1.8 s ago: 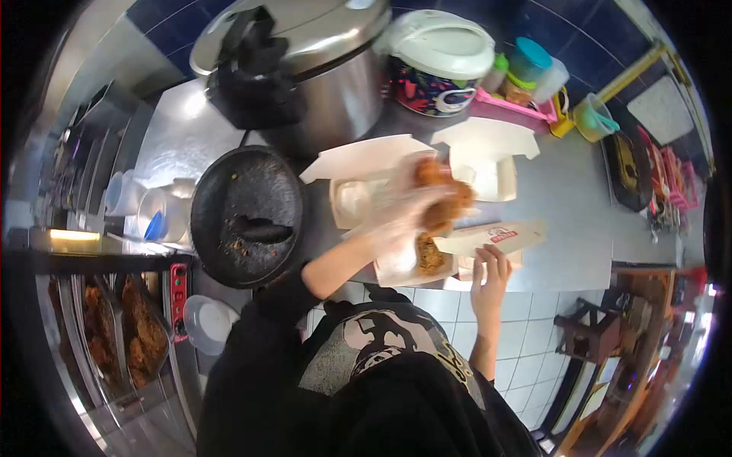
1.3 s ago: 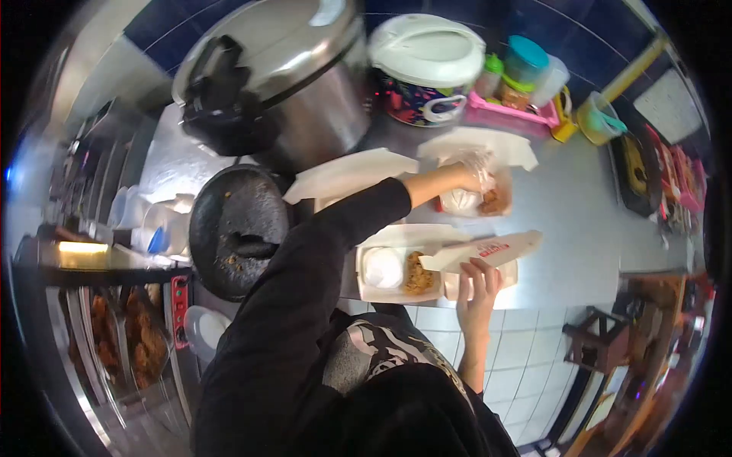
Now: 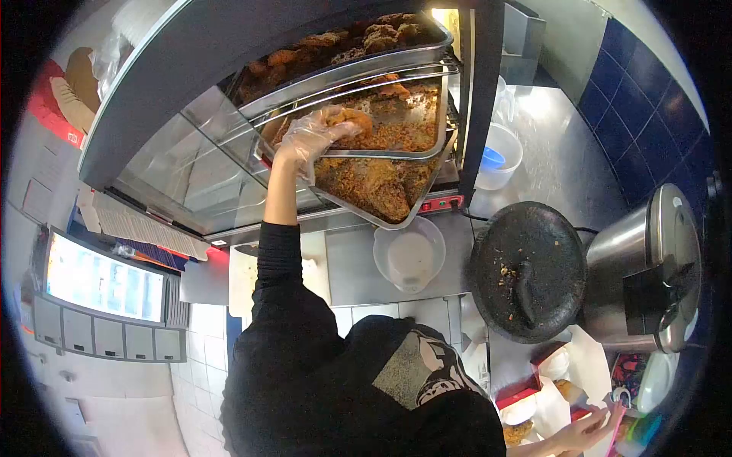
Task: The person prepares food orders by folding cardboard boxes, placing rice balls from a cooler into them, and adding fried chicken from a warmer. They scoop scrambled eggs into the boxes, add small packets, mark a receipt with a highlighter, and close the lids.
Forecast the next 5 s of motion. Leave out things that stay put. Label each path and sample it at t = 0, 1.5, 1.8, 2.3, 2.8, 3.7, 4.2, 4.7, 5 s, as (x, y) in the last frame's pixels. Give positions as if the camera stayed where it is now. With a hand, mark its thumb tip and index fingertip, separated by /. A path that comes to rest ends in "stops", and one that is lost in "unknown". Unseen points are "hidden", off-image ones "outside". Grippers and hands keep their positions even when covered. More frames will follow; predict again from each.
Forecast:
fried chicken piece: (349, 123) outside outside stops
metal tray of fried chicken: (372, 189) (372, 189) (372, 189) (372, 189) (372, 189) (368, 185) (357, 175) hidden hidden
sliding glass warmer door: (200, 160) (200, 160) (200, 160) (200, 160) (200, 160) (200, 160) (225, 167) (315, 152) (341, 142)
white-handled knife: hidden (278, 254) (278, 254) (278, 254) (278, 254) (258, 270) (250, 261) (250, 261) hidden
left hand: (356, 124)/(336, 111) outside outside (447, 452)/(464, 448) (199, 326)/(222, 309) (237, 267)/(240, 266) (292, 184)/(258, 159) (416, 176)/(382, 126) (477, 176)/(449, 116)
right hand: (609, 410)/(622, 404) outside outside (472, 440)/(476, 441) (290, 281)/(291, 269) (353, 217)/(351, 216) (378, 155)/(366, 163) (445, 280)/(437, 276) (453, 438)/(461, 433)

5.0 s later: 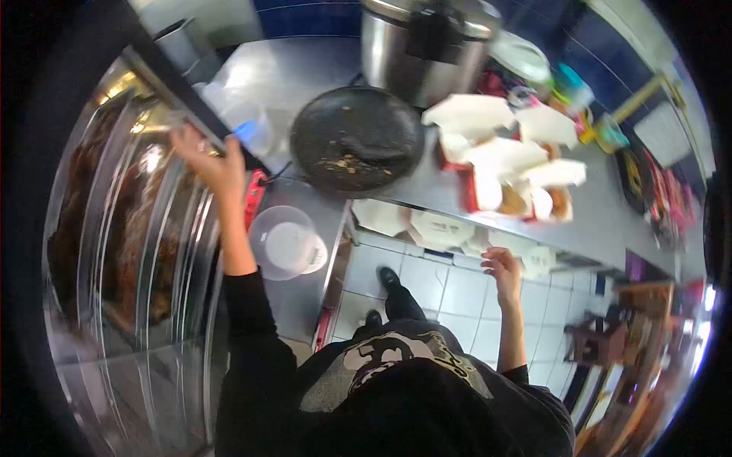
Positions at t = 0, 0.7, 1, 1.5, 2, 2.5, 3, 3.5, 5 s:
white cardboard meal box: (467, 135) (472, 141) (463, 145) (490, 141) (583, 177) (618, 214) stops
white cardboard meal box: (544, 135) (544, 135) (544, 135) (542, 153) (599, 212) (621, 224) (633, 225) stops
white cardboard meal box: (500, 189) (508, 198) (566, 224) (597, 204) (621, 235) (639, 231) stops
white cardboard meal box: (549, 199) (557, 202) (596, 221) (618, 233) (629, 229) (640, 241) (649, 237) stops
fried chicken piece: (551, 150) (551, 150) (551, 150) (548, 158) (598, 211) (617, 224) (636, 225) stops
fried chicken piece: (559, 202) (560, 202) (600, 221) (623, 238) (629, 227) (640, 244) (651, 237) stops
sliding glass warmer door: (143, 240) (202, 212) (202, 212) hidden hidden hidden hidden hidden hidden
left hand: (233, 135)/(174, 128) (482, 127)/(483, 126) (519, 144)/(500, 136) (519, 149)/(514, 140) (589, 191)/(590, 183) (619, 217)/(619, 209) (657, 224)/(658, 219) (663, 248)/(658, 245) (656, 261)/(658, 242)
right hand: (493, 260)/(490, 251) (542, 210)/(541, 206) (587, 227)/(587, 224) (609, 220)/(608, 218) (628, 236)/(628, 232) (641, 238)/(643, 236) (660, 246)/(662, 247) (654, 250)/(655, 249) (691, 264)/(690, 265)

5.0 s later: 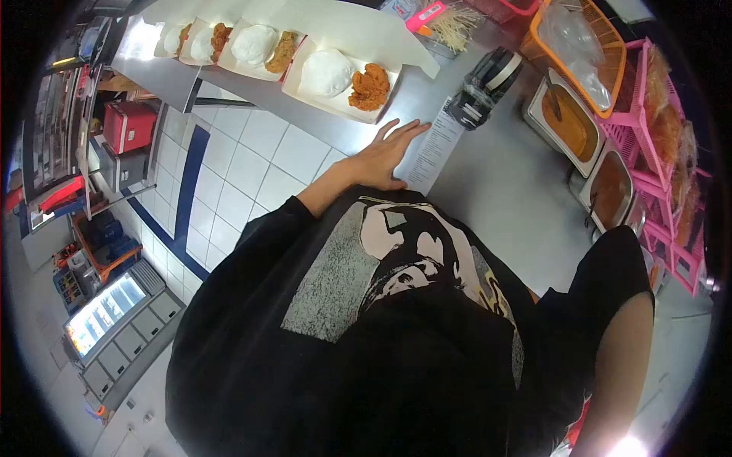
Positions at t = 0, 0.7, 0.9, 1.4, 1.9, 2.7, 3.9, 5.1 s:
small green sauce packet: hidden hidden hidden hidden hidden (306, 118) (263, 29) (263, 29)
clear plastic bag of packets: hidden hidden hidden outside outside (338, 114) outside (597, 57)
left hand: (405, 185)/(430, 128) (404, 184)/(429, 128) (403, 184)/(428, 130) (397, 186)/(421, 150) (401, 181)/(420, 166) (284, 97)/(289, 91) (150, 38)/(148, 34) (131, 31)/(127, 30)
right hand: (387, 372)/(372, 368) (395, 369)/(385, 364) (388, 370)/(379, 365) outside outside (301, 90)/(293, 63) outside (658, 215)/(667, 226)

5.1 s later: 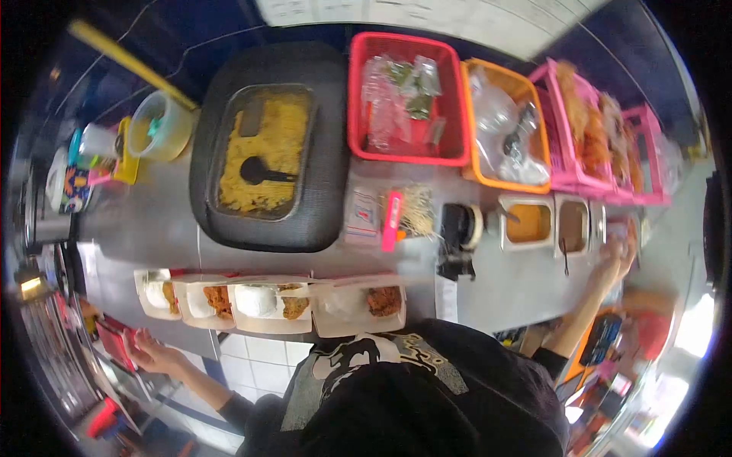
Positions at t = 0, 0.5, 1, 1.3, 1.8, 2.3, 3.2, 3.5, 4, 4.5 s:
small green sauce packet: hidden hidden hidden hidden hidden (425, 183) (351, 316) (321, 305) (314, 298) (314, 298)
small green sauce packet: hidden hidden hidden hidden hidden hidden (238, 328) (201, 282) (207, 283) (207, 283)
left hand: (135, 337)/(126, 332) (122, 272)/(102, 258) (176, 277)/(151, 254) (144, 310)/(123, 294) (159, 363)/(144, 361) (253, 391)/(224, 375) (236, 340)/(233, 333) (202, 289)/(201, 281) (126, 259)/(130, 245) (157, 188)/(192, 208)
right hand: (613, 240)/(623, 237) (515, 361)/(509, 360) (534, 354)/(532, 372) (618, 303)/(617, 298) (418, 112)/(409, 83) (437, 173)/(425, 151) (346, 328)/(343, 320) (351, 323)/(347, 306) (326, 215)/(325, 222) (343, 189)/(329, 203)

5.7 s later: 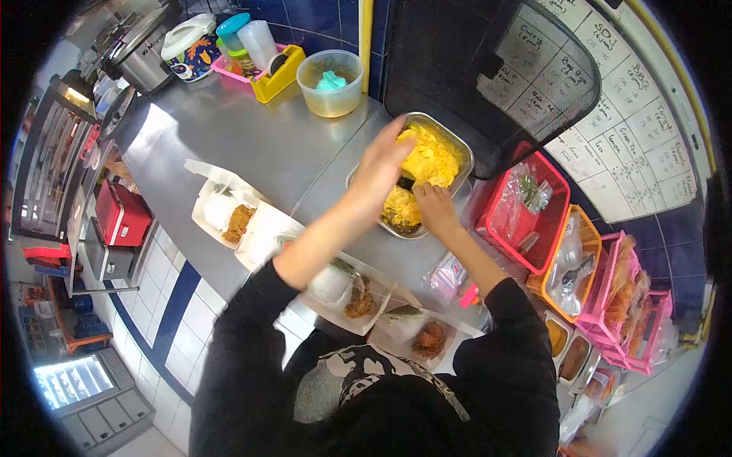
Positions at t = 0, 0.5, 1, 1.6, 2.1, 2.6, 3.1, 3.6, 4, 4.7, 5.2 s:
black plastic scoop: (407, 183) (415, 205) (404, 220) (398, 221) (411, 216) (277, 252) (273, 264) (291, 239) (412, 180) (403, 227) (379, 213)
left hand: (410, 135)/(399, 117) (389, 207)/(403, 208) (380, 204)/(406, 203) (376, 207)/(398, 207) (324, 234)/(331, 211) (243, 283)/(259, 276) (241, 282)/(258, 274) (244, 276)/(252, 269) (374, 193)/(382, 196) (374, 190)/(401, 187) (367, 205)/(394, 206)
right hand: (422, 200)/(419, 194) (429, 225)/(424, 219) (427, 224)/(422, 217) (419, 234)/(414, 228) (442, 214)/(436, 208) (287, 278)/(285, 267) (291, 287)/(281, 275) (304, 273)/(301, 264) (424, 201)/(423, 195) (422, 236)/(420, 232) (390, 231)/(392, 226)

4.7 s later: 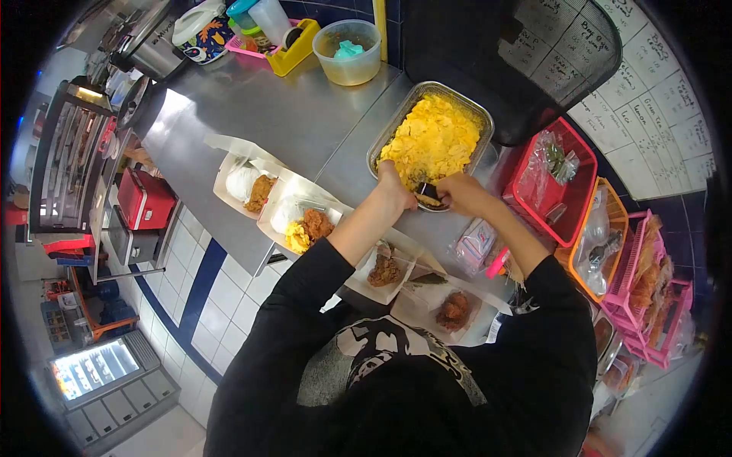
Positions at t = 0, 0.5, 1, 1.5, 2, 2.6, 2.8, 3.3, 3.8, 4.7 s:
black mesh food cover: (509, 63) (509, 63) (509, 63) (509, 63) (509, 63) (509, 63) (509, 63) (502, 57) (549, 53) (446, 133)
black plastic scoop: (428, 193) (403, 179) (435, 183) (464, 155) (460, 319) (454, 324) (481, 274) (419, 149) stops
left hand: (397, 154)/(425, 151) (391, 170)/(418, 170) (410, 176)/(439, 183) (393, 173)/(417, 187) (382, 139)/(380, 123) (363, 149)/(366, 140) (367, 133)/(369, 119) unknown
right hand: (448, 202)/(445, 198) (415, 196)/(416, 192) (455, 180)/(453, 178) (490, 168)/(484, 170) (468, 351)/(469, 348) (453, 355)/(462, 348) (485, 327)/(496, 318) (464, 239)/(475, 211) (631, 316)/(638, 307) (642, 279)/(643, 270)

